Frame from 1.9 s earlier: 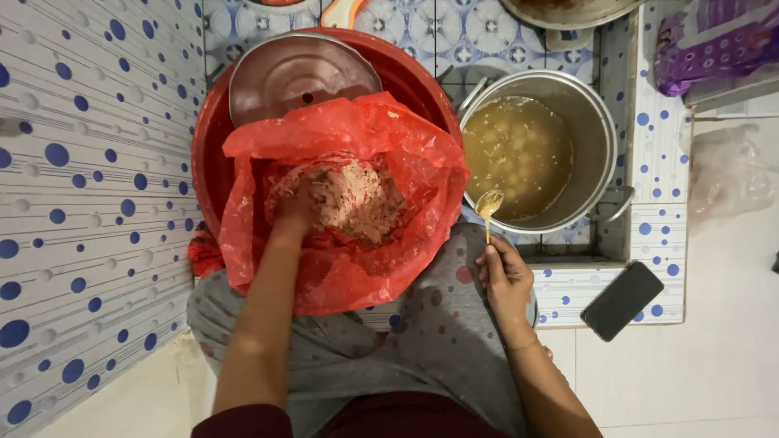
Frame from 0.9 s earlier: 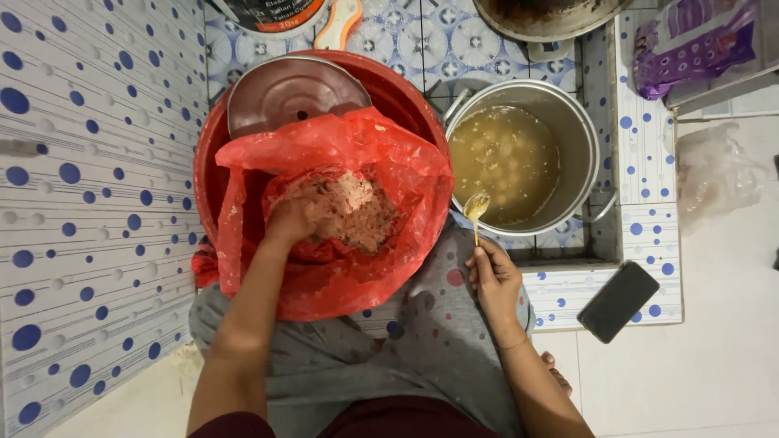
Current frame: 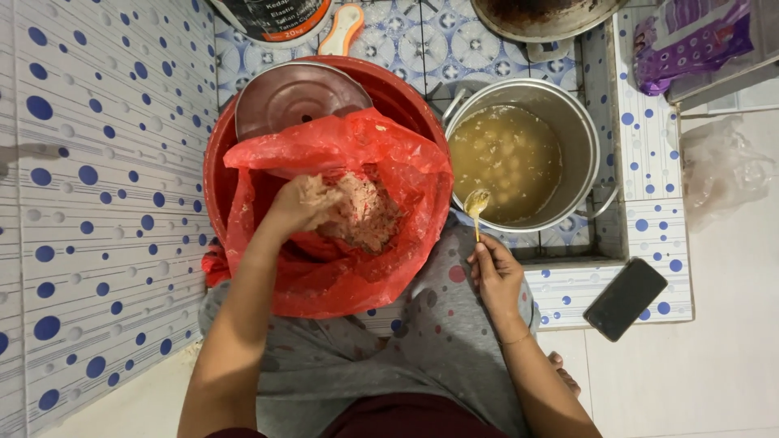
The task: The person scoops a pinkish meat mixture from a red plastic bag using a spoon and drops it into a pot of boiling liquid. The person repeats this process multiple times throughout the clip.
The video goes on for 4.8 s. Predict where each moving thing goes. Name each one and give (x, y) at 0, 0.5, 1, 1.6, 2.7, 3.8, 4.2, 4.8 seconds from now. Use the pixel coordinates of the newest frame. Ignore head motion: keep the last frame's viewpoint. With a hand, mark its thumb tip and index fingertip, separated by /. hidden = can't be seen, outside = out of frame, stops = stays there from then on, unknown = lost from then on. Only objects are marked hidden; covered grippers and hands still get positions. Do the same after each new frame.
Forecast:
gold metal spoon: (476, 215) (477, 215) (479, 217) (475, 215) (371, 306) (378, 293) stops
lump of pinkish meat paste: (320, 200) (308, 220) (301, 219) (313, 213) (308, 211) (333, 214) stops
left hand: (336, 198)/(320, 186) (334, 231)/(312, 189) (294, 202)/(297, 197) (328, 187)/(316, 190) (312, 184)/(305, 206) (344, 200)/(342, 203) (353, 205)/(337, 200) (347, 200)/(345, 203)
right hand: (481, 245)/(476, 235) (482, 247)/(478, 236) (484, 247)/(480, 237) (478, 245)/(475, 235) (412, 336)/(391, 312) (409, 321)/(399, 302) stops

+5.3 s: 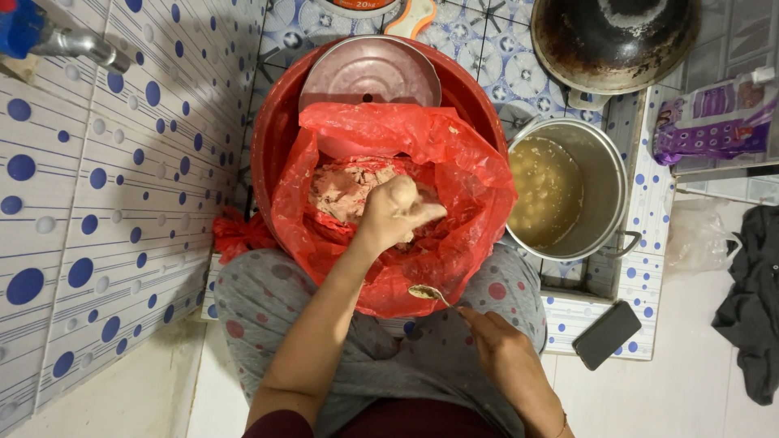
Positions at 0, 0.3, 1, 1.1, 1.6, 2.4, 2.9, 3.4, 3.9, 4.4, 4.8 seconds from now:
gold metal spoon: (438, 297) (439, 297) (453, 287) (459, 283) (489, 242) (455, 193) (437, 199) (518, 209) (544, 207) (535, 219) (535, 221)
lump of pinkish meat paste: (399, 206) (402, 206) (406, 206) (407, 206) (407, 212) (410, 212) (401, 214) (402, 208) (402, 206) (394, 192) (376, 194)
pale pink meatball: hidden hidden hidden hidden (412, 197) (417, 197) (415, 195) (506, 193) hidden hidden hidden
left hand: (439, 211)/(421, 203) (437, 203)/(412, 211) (431, 200)/(420, 217) (442, 209)/(409, 216) (446, 209)/(417, 217) (436, 194)/(425, 196) (428, 206)/(424, 203) (411, 206)/(412, 205) (409, 206)/(411, 204) (406, 215)/(397, 201) (379, 215)/(376, 214)
right hand: (470, 329)/(460, 309) (470, 330)/(460, 309) (484, 324)/(473, 299) (488, 323)/(478, 299) (514, 283)/(508, 259) (493, 234)/(477, 215) (470, 242)/(457, 220) (534, 238)/(531, 232) (558, 226)/(552, 220) (535, 249)/(530, 243) (531, 250)/(528, 241)

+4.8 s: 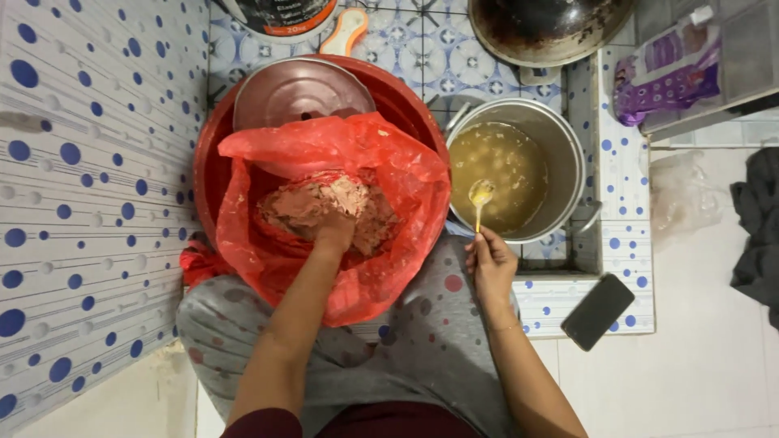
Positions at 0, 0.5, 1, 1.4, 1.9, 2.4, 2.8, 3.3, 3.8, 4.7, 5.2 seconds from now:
gold metal spoon: (478, 207) (482, 204) (480, 204) (480, 201) (479, 201) (478, 201) (478, 201) (479, 201) (480, 200) (477, 199) (386, 193)
lump of pinkish meat paste: (343, 204) (347, 206) (338, 202) (348, 205) (351, 215) stops
left hand: (348, 224)/(347, 223) (358, 210)/(354, 209) (349, 178)/(343, 170) (373, 195)/(342, 200) (376, 210)/(363, 197) (361, 199)/(364, 202) (369, 209)/(362, 205) (370, 196)/(368, 200) (377, 208)/(356, 216) (373, 200)/(363, 203) (379, 212)/(370, 200)
right hand: (479, 236)/(476, 228) (483, 233)/(480, 225) (480, 232)/(477, 225) (481, 230)/(477, 223) (479, 230)/(476, 223) (478, 230)/(475, 222) (478, 230)/(475, 222) (479, 230)/(477, 223) (480, 229)/(477, 221) (477, 230)/(476, 223) (418, 228)/(403, 212)

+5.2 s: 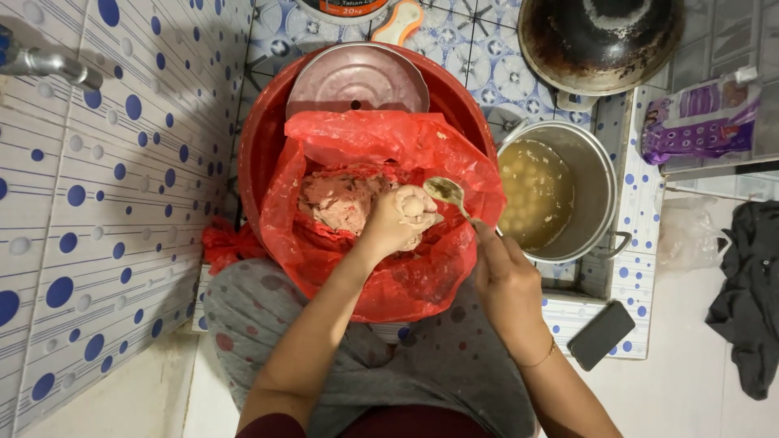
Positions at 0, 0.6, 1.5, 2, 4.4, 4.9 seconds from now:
gold metal spoon: (460, 204) (433, 210) (537, 205) (479, 224) (647, 222) (551, 223)
left hand: (437, 220)/(429, 206) (422, 211)/(419, 213) (413, 217)/(411, 217) (411, 192)/(400, 204) (436, 214)/(428, 203) (436, 207)/(411, 221)
right hand: (489, 244)/(477, 226) (467, 251)/(452, 228) (548, 222)/(542, 217) (496, 258)/(489, 254) (616, 294)/(629, 269) (544, 268)/(535, 254)

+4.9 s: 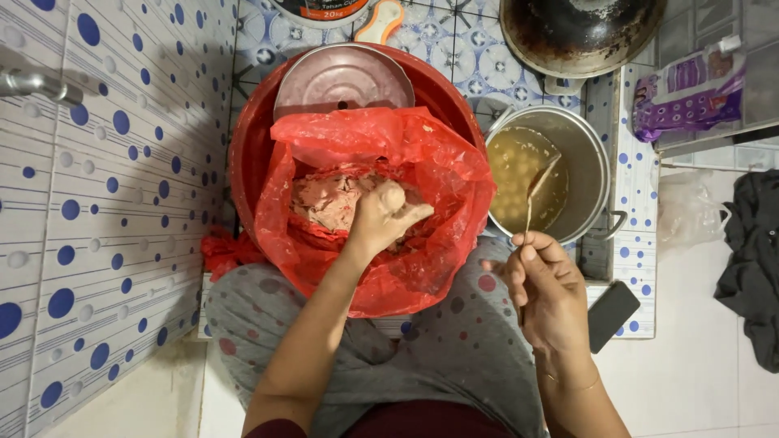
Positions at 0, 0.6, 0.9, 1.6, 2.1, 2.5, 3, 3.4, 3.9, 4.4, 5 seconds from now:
gold metal spoon: (531, 207) (512, 213) (493, 217) (428, 197) (423, 215) (506, 202) (533, 188) (486, 199) (431, 238) (448, 222) (463, 217)
lump of pinkish meat paste: (388, 209) (392, 216) (391, 215) (395, 220) (388, 221) (390, 217) (394, 218) (391, 215) (400, 196) (366, 197) (345, 188)
pale pink meatball: (391, 197) (393, 204) (394, 200) (396, 204) (401, 208) (495, 183) hidden hidden hidden hidden hidden
left hand: (422, 201)/(398, 216) (415, 215)/(405, 209) (412, 204)/(403, 213) (422, 217)/(414, 214) (401, 210)/(404, 215) (400, 214)/(403, 214) (408, 214)/(401, 217) (414, 200)/(384, 208) (432, 215)/(435, 209) (367, 167)/(363, 175) (367, 174)/(350, 177)
right hand: (527, 252)/(518, 239) (515, 252)/(506, 243) (501, 252)/(494, 241) (466, 237)/(452, 219) (445, 246)/(435, 234) (522, 228)/(517, 221) (542, 202)/(538, 198) (502, 227)/(498, 221) (449, 250)/(439, 242) (469, 248)/(460, 238) (474, 243)/(470, 234)

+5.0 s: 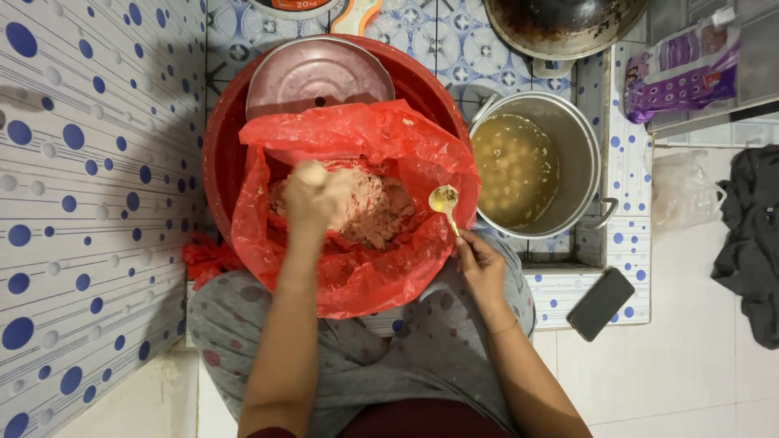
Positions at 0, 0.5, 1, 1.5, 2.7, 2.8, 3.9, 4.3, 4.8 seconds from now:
gold metal spoon: (449, 213) (449, 214) (449, 211) (449, 211) (449, 211) (449, 211) (407, 199) (397, 206) (446, 219)
lump of pinkish meat paste: (323, 192) (327, 197) (349, 204) (360, 211) (366, 215) (364, 216) (374, 221) stops
pale pink meatball: hidden hidden hidden hidden hidden hidden (379, 209) (371, 203) (429, 203)
left hand: (345, 176)/(327, 180) (343, 186)/(338, 177) (362, 186)/(356, 198) (383, 200)/(368, 213) (390, 199)/(385, 210) (395, 203)/(388, 207) (406, 225)/(385, 211) (401, 203)/(393, 210) (385, 215)/(386, 216)
right hand: (461, 240)/(456, 231) (460, 239)/(455, 230) (459, 238)/(456, 229) (460, 237)/(457, 229) (458, 238)/(455, 230) (458, 238)/(455, 229) (442, 238)/(432, 226) (435, 245)/(420, 227) (471, 248)/(462, 241)

